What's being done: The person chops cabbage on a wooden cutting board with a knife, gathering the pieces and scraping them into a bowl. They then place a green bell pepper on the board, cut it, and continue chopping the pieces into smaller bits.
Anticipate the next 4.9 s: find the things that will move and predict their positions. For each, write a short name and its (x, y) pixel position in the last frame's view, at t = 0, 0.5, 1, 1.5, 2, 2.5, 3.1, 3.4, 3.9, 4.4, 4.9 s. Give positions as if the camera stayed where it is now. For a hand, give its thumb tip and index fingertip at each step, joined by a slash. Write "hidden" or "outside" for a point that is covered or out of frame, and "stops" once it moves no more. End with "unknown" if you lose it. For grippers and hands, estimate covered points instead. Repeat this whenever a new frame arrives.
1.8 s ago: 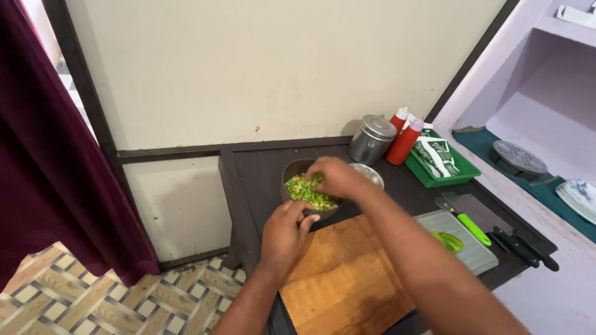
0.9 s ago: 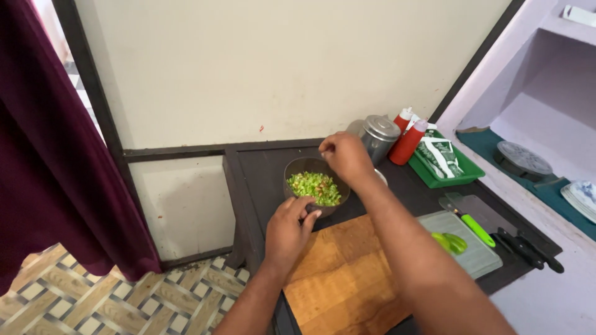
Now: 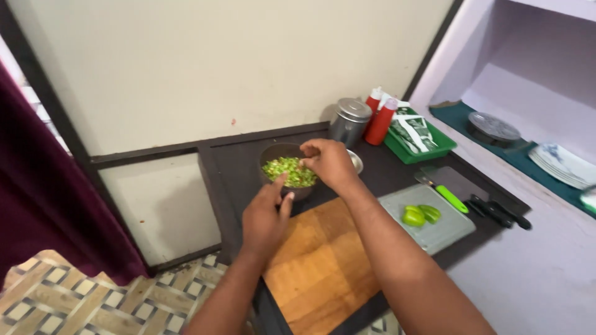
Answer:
black-handled knife: hidden (407, 233) (407, 233) (407, 233) (396, 226) (383, 243) (351, 250) (347, 246) (361, 269) (361, 233) (358, 240)
green bell pepper piece: (430, 213) (430, 213) (418, 219) (371, 221) (345, 239) (341, 237) (339, 236) (337, 235) (339, 238) (345, 235) (345, 229)
left hand: (291, 197)/(287, 174) (343, 246)/(330, 215) (344, 267)/(330, 233) (343, 240)/(332, 219) (344, 240)/(333, 226) (336, 239)/(329, 222) (333, 240)/(329, 225) (332, 240)/(330, 228) (329, 241)/(328, 227) (341, 240)/(335, 229) (338, 232)/(335, 220)
right hand: (304, 162)/(303, 151) (403, 198)/(412, 178) (412, 225)/(402, 209) (361, 228)/(363, 211) (405, 236)/(410, 225) (377, 250)/(381, 236) (350, 269)/(351, 241) (342, 258)/(343, 236) (366, 301)/(366, 273) (357, 255)/(361, 233) (358, 263)/(359, 239)

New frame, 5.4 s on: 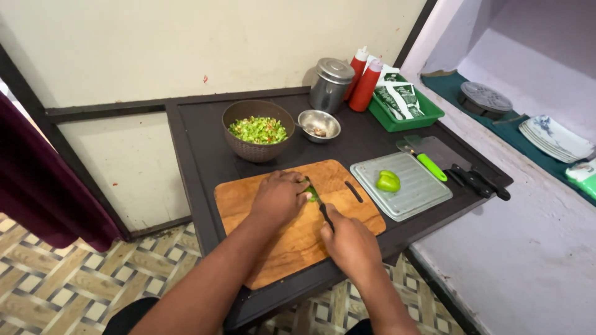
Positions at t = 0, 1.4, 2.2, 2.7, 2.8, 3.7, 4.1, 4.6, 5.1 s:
black-handled knife: (320, 203) (315, 202) (315, 205) (325, 226) (324, 222) (310, 201) (324, 223) (318, 213) (309, 201)
left hand: (307, 195)/(307, 184) (307, 198)/(305, 189) (305, 199)/(305, 188) (306, 199)/(305, 190) (305, 200)/(304, 193) (303, 197)/(303, 193) (305, 198)/(303, 196) (305, 199)/(305, 195) (301, 198)/(301, 197)
right hand: (325, 226)/(330, 205) (320, 224)/(322, 203) (322, 227)/(325, 205) (335, 256)/(336, 229) (334, 249)/(335, 223) (317, 222)/(319, 199) (334, 254)/(336, 230) (323, 236)/(326, 211) (314, 223)/(316, 201)

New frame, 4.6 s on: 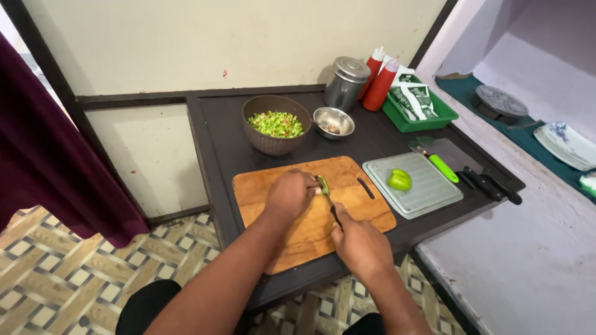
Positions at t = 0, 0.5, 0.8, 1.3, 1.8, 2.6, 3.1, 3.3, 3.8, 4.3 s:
black-handled knife: (331, 205) (323, 193) (334, 220) (348, 208) (344, 206) (346, 207) (333, 197) (340, 213) (340, 206) (335, 200)
left hand: (318, 191)/(318, 188) (314, 191)/(314, 190) (312, 190)/(314, 190) (321, 198)/(335, 187) (332, 195)/(331, 187) (330, 193)/(331, 185) (326, 192)/(328, 188) (327, 193)/(327, 187) (330, 195)/(328, 186) (325, 193)/(326, 188)
right hand: (335, 227)/(338, 204) (327, 214)/(329, 194) (344, 250)/(345, 226) (353, 232)/(361, 211) (348, 229)/(353, 208) (351, 231)/(356, 210) (337, 217)/(339, 197) (344, 237)/(348, 211) (344, 232)/(348, 208) (338, 220)/(342, 200)

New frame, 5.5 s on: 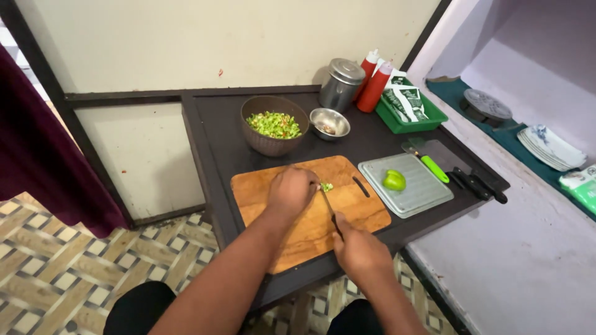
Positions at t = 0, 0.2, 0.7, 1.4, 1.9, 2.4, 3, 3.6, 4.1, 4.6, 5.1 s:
black-handled knife: (331, 210) (338, 204) (327, 202) (335, 215) (325, 201) (328, 214) (321, 199) (328, 208) (316, 194) (328, 206) (317, 199)
left hand: (316, 185)/(316, 181) (316, 186)/(318, 174) (315, 187)/(315, 183) (313, 188)/(312, 181) (312, 187)/(312, 182) (311, 186)/(308, 181) (307, 186)/(308, 183) (308, 185)/(309, 181) (307, 184)/(308, 181) (306, 182)/(306, 173) (302, 181)/(306, 178)
right hand: (336, 235)/(340, 211) (344, 226)/(350, 207) (332, 225)/(337, 204) (342, 241)/(345, 219) (330, 224)/(332, 202) (336, 240)/(338, 220) (325, 218)/(327, 198) (333, 233)/(338, 209) (320, 212)/(323, 192) (331, 230)/(336, 207) (321, 219)/(324, 198)

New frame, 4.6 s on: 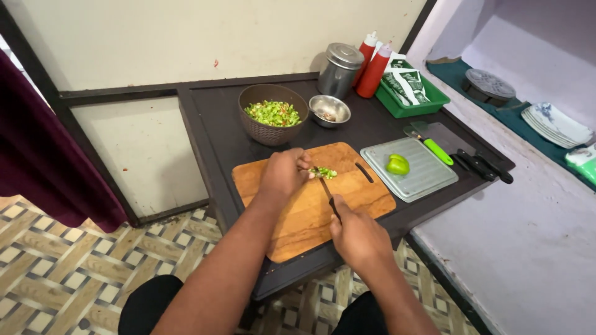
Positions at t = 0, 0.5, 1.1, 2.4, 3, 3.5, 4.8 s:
black-handled knife: (329, 195) (318, 188) (333, 195) (320, 191) (311, 177) (325, 196) (323, 200)
green bell pepper piece: (323, 173) (321, 173) (317, 172) (306, 174) stops
left hand: (306, 172)/(306, 163) (302, 172)/(306, 168) (306, 164)/(308, 161) (310, 186)/(307, 171) (309, 187)/(304, 169) (306, 185)/(302, 170) (303, 184)/(300, 167)
right hand: (334, 218)/(338, 195) (322, 208)/(325, 187) (337, 222)/(345, 199) (323, 208)/(326, 188) (319, 197)/(317, 178) (332, 217)/(333, 198) (331, 222)/(332, 201)

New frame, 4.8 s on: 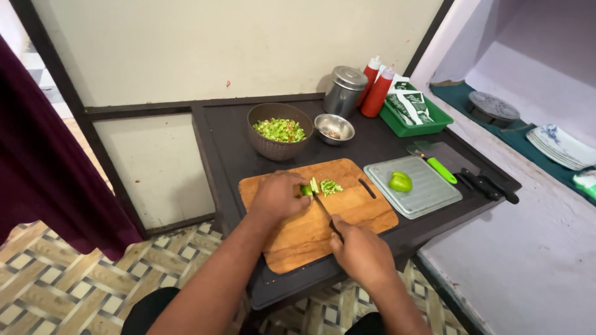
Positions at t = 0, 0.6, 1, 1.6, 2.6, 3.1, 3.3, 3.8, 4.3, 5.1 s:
black-handled knife: (327, 215) (332, 214) (320, 207) (326, 209) (323, 203) (325, 206) (324, 204) (323, 203) (316, 200) (320, 204)
right hand: (334, 237)/(336, 216) (343, 232)/(334, 216) (329, 219)/(315, 210) (332, 224)/(324, 211) (329, 225)/(333, 204) (329, 223)/(322, 216) (331, 222)/(323, 213) (330, 224)/(333, 206) (319, 217)/(321, 198) (322, 222)/(327, 205)

